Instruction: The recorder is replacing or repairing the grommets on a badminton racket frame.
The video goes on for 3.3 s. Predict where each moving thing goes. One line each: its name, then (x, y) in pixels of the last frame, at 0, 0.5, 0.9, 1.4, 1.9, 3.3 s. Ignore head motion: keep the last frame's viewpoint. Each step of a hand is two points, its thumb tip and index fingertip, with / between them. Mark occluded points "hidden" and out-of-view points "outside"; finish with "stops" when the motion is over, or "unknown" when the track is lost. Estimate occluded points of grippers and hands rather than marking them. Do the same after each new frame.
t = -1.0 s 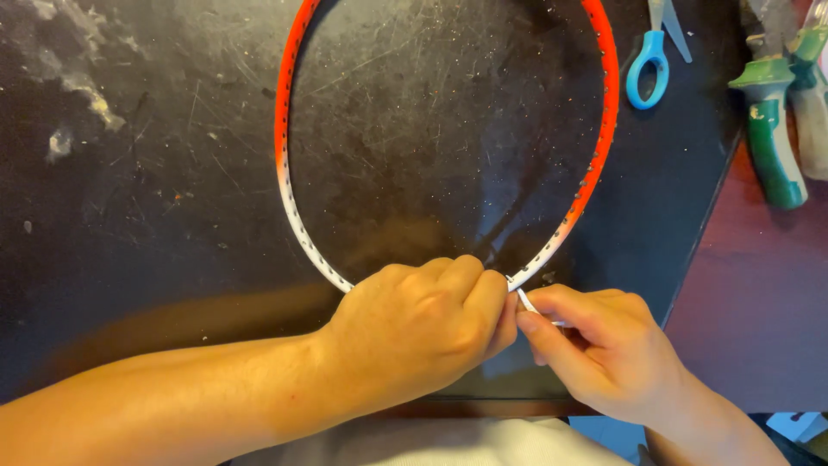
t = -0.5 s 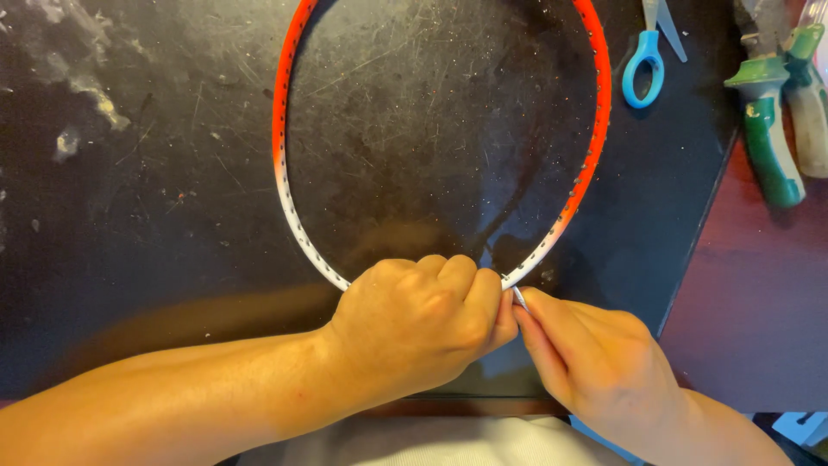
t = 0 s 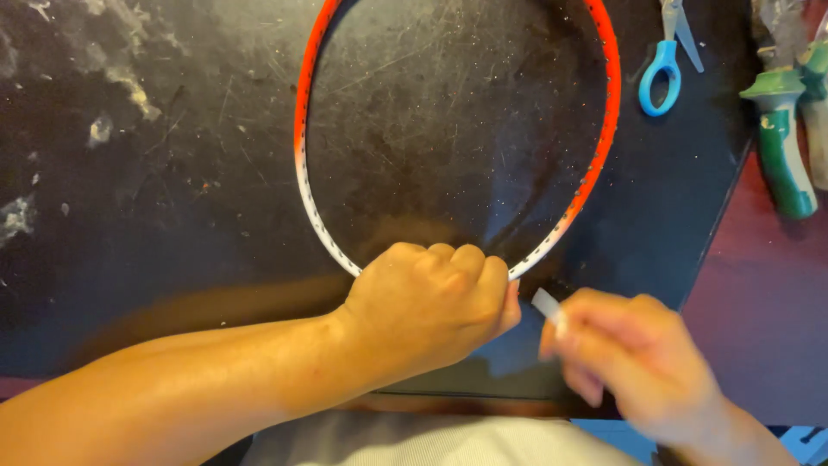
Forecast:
small flat white prying tool: (550, 308) (567, 287) (556, 277) (546, 286) (546, 284) (550, 280)
right hand: (562, 362)/(551, 387) (549, 281)/(536, 250) (526, 288)/(528, 260) (525, 295)/(528, 258) (520, 291)/(527, 256) (515, 281)/(526, 253)

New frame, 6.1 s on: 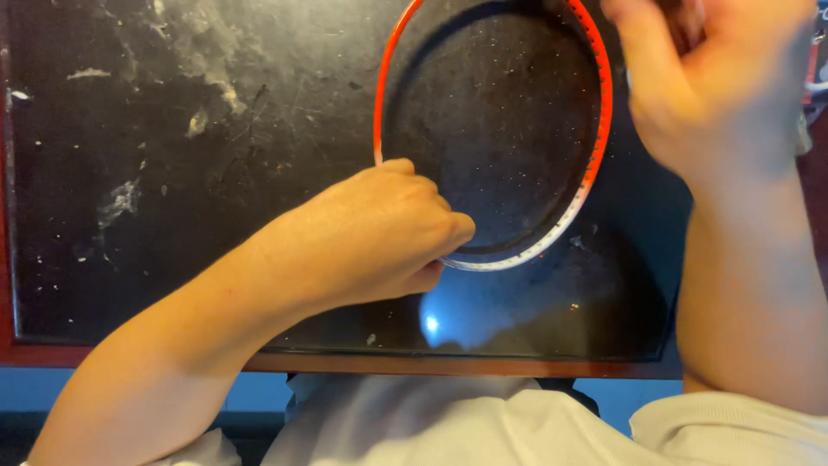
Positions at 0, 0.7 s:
red and white badminton racket frame: (493, 116) (509, 125)
left hand: (424, 268)/(419, 254) (478, 277)/(466, 274)

